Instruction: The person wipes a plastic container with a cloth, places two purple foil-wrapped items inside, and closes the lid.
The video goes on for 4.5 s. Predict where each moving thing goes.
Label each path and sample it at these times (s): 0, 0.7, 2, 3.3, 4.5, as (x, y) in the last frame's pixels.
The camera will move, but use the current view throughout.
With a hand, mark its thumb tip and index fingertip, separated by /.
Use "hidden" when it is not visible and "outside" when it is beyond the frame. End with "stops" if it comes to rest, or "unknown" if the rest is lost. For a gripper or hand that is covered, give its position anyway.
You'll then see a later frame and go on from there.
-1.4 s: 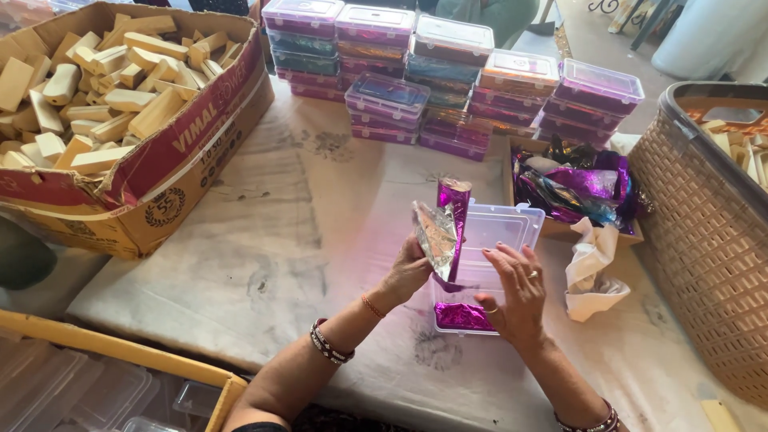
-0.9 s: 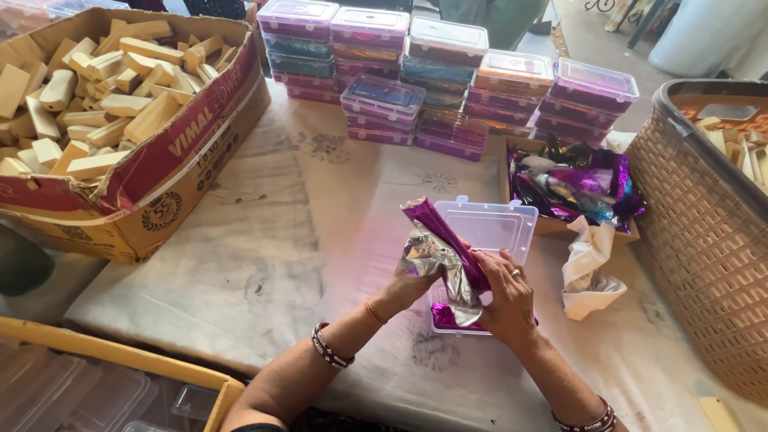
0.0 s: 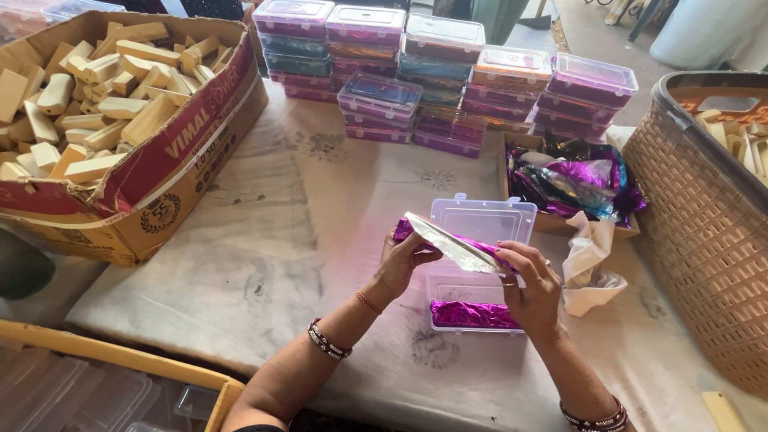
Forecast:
purple and silver foil wrap: (454, 246) (468, 241) (484, 273) (486, 291) (483, 293)
left hand: (422, 231)/(429, 227) (433, 244)/(431, 234) (457, 270)/(456, 263) (447, 298)/(454, 287) (428, 230)/(439, 231)
right hand: (507, 266)/(503, 251) (510, 250)/(504, 239) (535, 275)/(526, 262) (529, 297)/(509, 283) (530, 249)/(525, 251)

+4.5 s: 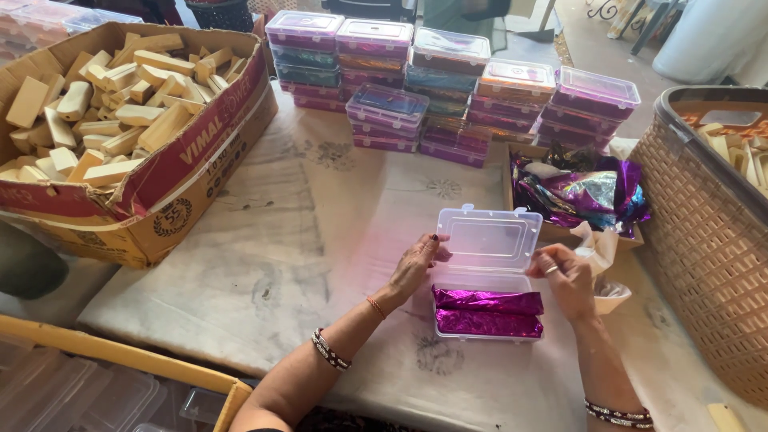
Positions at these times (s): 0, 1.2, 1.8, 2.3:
clear plastic box with hinged lid: (486, 277) (445, 249) (444, 256) (444, 256)
purple and silver foil wrap: (487, 301) (446, 265) stops
left hand: (434, 238)/(444, 238) (412, 218)/(412, 215) (403, 220)/(415, 225) (394, 236)/(405, 218)
right hand: (534, 258)/(529, 259) (513, 256)/(510, 252) (485, 273)/(479, 263) (492, 267)/(491, 258)

